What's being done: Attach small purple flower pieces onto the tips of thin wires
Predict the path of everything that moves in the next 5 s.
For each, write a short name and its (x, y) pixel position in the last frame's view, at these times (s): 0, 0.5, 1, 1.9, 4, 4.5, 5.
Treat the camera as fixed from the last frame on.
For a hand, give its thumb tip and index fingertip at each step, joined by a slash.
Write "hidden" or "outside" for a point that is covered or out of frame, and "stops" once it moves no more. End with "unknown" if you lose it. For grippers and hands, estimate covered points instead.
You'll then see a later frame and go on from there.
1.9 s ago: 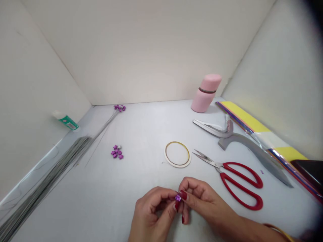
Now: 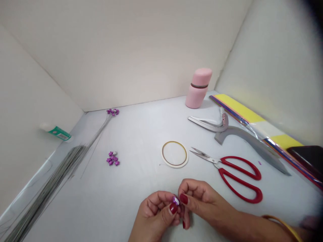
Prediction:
right hand: (179, 197)/(182, 204) (179, 199)/(181, 207) (178, 201)/(175, 200) (178, 203)/(180, 206) (176, 199)/(175, 202) (176, 200)/(177, 204) (176, 198)/(174, 202)

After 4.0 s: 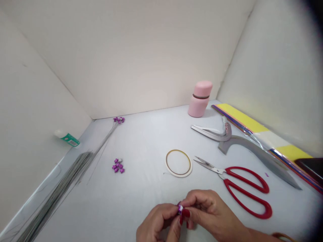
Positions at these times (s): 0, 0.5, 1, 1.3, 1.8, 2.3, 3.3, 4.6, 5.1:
small purple flower piece: (180, 208) (181, 208) (178, 206) (179, 206) (179, 207) (179, 206) (169, 198) hidden hidden
right hand: (181, 209)/(180, 212) (181, 210)/(182, 215) (181, 208)/(178, 213) (182, 209)/(180, 216) (181, 209)/(179, 216) (181, 208)/(178, 213) (182, 203)/(180, 208) (48, 228)/(46, 220) outside/(37, 241)

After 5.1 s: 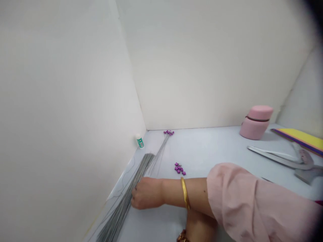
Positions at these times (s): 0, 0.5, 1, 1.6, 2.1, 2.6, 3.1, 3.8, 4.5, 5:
small purple flower piece: hidden hidden (212, 194) (217, 197) (240, 215) (230, 207) (229, 205) (232, 208) stops
thin gray wire: hidden hidden (279, 215) (246, 190) (259, 226) (238, 206) (239, 214) stops
right hand: (141, 206)/(138, 202) (164, 187)/(160, 193) (319, 226)/(319, 235) (263, 202)/(250, 202) (269, 232)/outside (241, 205)/(238, 214) (244, 211)/(242, 222) unknown

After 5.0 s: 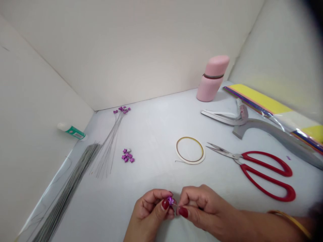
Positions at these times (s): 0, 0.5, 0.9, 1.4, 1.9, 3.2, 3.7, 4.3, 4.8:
small purple flower piece: (171, 200) (170, 200) (170, 201) (170, 203) (171, 207) stops
left hand: (171, 200)/(171, 197) (170, 200)/(170, 198) (171, 201)/(171, 200) (172, 204)/(171, 203) (172, 207)/(172, 209) (171, 210)/(173, 212) (171, 210)/(173, 212) stops
right hand: (177, 213)/(178, 217) (178, 209)/(180, 217) (179, 211)/(181, 220) (180, 211)/(183, 221) (181, 212)/(185, 224) (183, 214)/(187, 229) (184, 217)/(188, 230) (183, 215)/(186, 229) (182, 215)/(187, 229)

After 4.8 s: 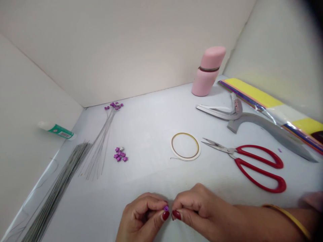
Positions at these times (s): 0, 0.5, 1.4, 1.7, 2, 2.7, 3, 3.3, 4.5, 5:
small purple flower piece: (166, 208) (166, 208) (165, 204) (165, 204) (164, 203) (165, 202) (165, 201) (166, 201) (166, 207) (166, 208)
left hand: (167, 210)/(168, 215) (167, 211)/(169, 215) (165, 207)/(167, 206) (163, 203)/(167, 205) (163, 204)/(165, 201) (162, 200)/(166, 200) (163, 201)/(166, 198) (164, 200)/(168, 198) (165, 211)/(168, 214) (166, 211)/(169, 215)
right hand: (178, 214)/(182, 229) (179, 216)/(182, 231) (175, 210)/(179, 223) (174, 210)/(177, 221) (175, 210)/(177, 221) (175, 211)/(176, 222) (174, 209)/(176, 220) (174, 209)/(175, 220) (177, 214)/(180, 228) (176, 212)/(179, 226)

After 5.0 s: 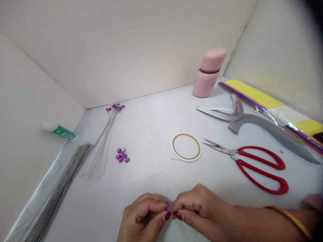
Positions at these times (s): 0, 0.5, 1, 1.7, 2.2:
small purple flower piece: (168, 209) (168, 209) (167, 207) (167, 202) (167, 196)
thin gray wire: (173, 211) (173, 211) (172, 209) (172, 205) (173, 198)
left hand: (167, 212)/(170, 216) (167, 212)/(170, 215) (166, 210)/(169, 212) (163, 202)/(166, 202) (162, 198)/(166, 199)
right hand: (178, 213)/(181, 227) (179, 215)/(182, 230) (177, 214)/(180, 227) (175, 208)/(178, 219) (174, 203)/(181, 213)

